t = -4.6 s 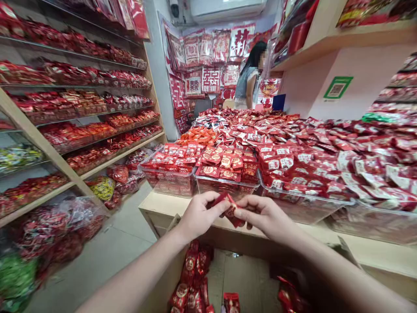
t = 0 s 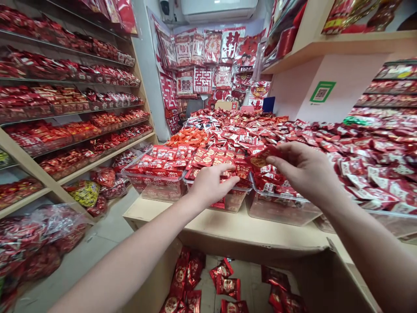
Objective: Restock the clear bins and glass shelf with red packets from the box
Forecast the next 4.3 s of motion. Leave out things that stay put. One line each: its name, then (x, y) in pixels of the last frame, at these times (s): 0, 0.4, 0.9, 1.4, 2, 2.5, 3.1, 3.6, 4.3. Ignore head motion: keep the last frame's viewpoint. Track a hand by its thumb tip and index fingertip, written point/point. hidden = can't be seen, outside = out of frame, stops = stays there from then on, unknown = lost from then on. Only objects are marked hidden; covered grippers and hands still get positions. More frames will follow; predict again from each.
red packet with gold emblem: (218, 204) (221, 200) (222, 191) (220, 191) (218, 193) (216, 194) (216, 190) (214, 188) (214, 197)
red packet with gold emblem: (261, 158) (249, 158) (242, 152) (242, 153) (246, 139) (242, 144) (239, 157) (239, 159) hidden
left hand: (234, 180)/(235, 173) (235, 178)/(233, 177) (239, 175)/(235, 162) (239, 176)/(234, 167) (237, 178)/(234, 171) (236, 181)/(236, 167) (235, 176)/(229, 174) (236, 173)/(232, 167) (203, 180)/(205, 173)
right hand: (269, 160)/(269, 155) (253, 153)/(249, 154) (248, 148)/(242, 147) (248, 160)/(244, 160) (253, 135)/(249, 136) (250, 139)/(245, 141) (245, 156)/(240, 157) (246, 160)/(242, 158) (219, 204)/(217, 200)

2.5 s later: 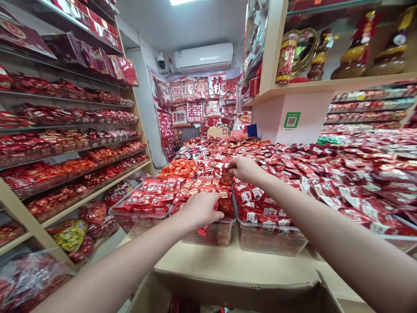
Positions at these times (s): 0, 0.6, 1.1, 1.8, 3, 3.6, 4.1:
red packet with gold emblem: (203, 230) (203, 225) (201, 224) (197, 236) (215, 205) (224, 177) (238, 189)
red packet with gold emblem: (226, 176) (224, 188) (225, 190) hidden hidden hidden hidden
left hand: (221, 214)/(222, 199) (221, 208)/(215, 206) (220, 206)/(217, 199) (186, 219)/(189, 210) (173, 231)/(179, 226) (213, 198)/(214, 188) (209, 194)/(215, 185)
right hand: (232, 171)/(228, 172) (230, 187)/(226, 187) (231, 191)/(227, 188) (201, 244)/(201, 239) (226, 210)/(227, 204) (229, 176)/(232, 173) (244, 190)/(246, 184)

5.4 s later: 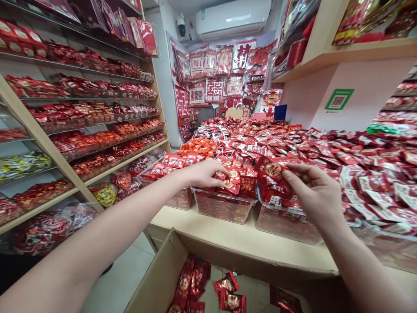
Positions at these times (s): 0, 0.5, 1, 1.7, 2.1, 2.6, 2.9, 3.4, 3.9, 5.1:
red packet with gold emblem: (272, 171) (248, 180) (229, 180) (228, 180) (228, 185) (231, 185) (231, 186) (226, 185) hidden hidden
left hand: (224, 185)/(229, 177) (225, 179)/(231, 161) (200, 175)/(199, 173) (208, 187)/(209, 180) (210, 183)/(212, 173) (223, 180)/(226, 172) (224, 180)/(226, 172) (209, 167)/(213, 162) (202, 189)/(203, 182) (203, 168)/(207, 170)
right hand: (285, 172)/(286, 166) (258, 182)/(262, 178) (237, 199)/(233, 194) (232, 196)/(227, 188) (237, 177)/(233, 176) (229, 177)/(232, 175) (229, 173)/(231, 174) (225, 187)/(227, 188) (216, 190)/(217, 189) (214, 192)/(214, 190)

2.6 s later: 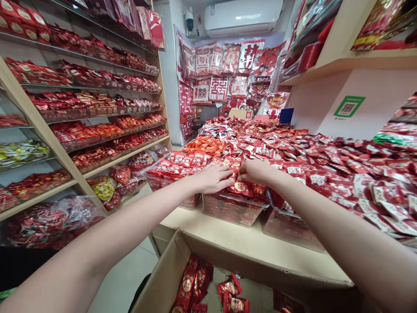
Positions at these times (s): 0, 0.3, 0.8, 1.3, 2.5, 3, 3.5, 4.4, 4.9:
left hand: (234, 181)/(235, 173) (236, 182)/(236, 174) (221, 168)/(223, 162) (212, 190)/(213, 182) (212, 168)/(216, 170) (227, 174)/(221, 178) (208, 165)/(214, 165) unknown
right hand: (239, 179)/(241, 177) (239, 175)/(241, 175) (236, 189)/(238, 190) (227, 191)/(228, 190) (225, 194)/(224, 191) (226, 195)/(224, 192) (228, 197)/(223, 190) (211, 180)/(217, 178) (220, 181)/(221, 176)

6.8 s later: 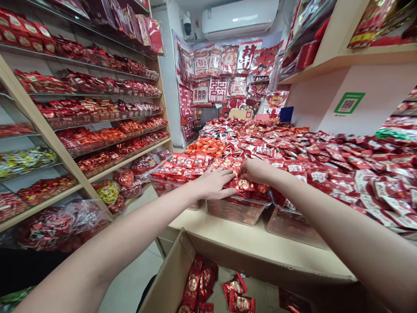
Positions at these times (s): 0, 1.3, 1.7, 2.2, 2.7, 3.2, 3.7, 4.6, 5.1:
left hand: (237, 192)/(238, 175) (240, 198)/(244, 177) (222, 191)/(225, 171) (222, 191)/(228, 176) (209, 183)/(212, 179) (213, 184)/(216, 181) (219, 190)/(223, 185) (218, 191)/(223, 181) (239, 304)/(243, 305)
right hand: (242, 176)/(240, 175) (257, 191)/(250, 178) (247, 195)/(243, 186) (245, 193)/(241, 193) (225, 188)/(226, 185) (225, 190)/(224, 184) (232, 189)/(233, 187) (250, 196)/(246, 194) unknown

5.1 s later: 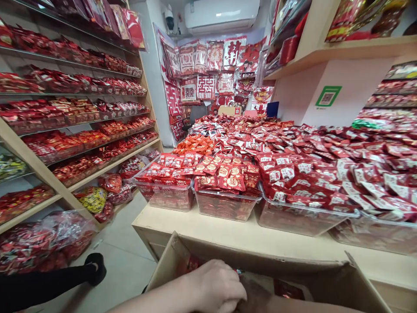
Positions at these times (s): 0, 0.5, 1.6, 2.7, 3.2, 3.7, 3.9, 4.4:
red packet with gold emblem: hidden hidden (246, 196) (247, 146) hidden hidden hidden hidden
left hand: (237, 305)/(241, 306) (226, 266)/(237, 263) (222, 220)/(228, 224) (234, 244)/(240, 248) unknown

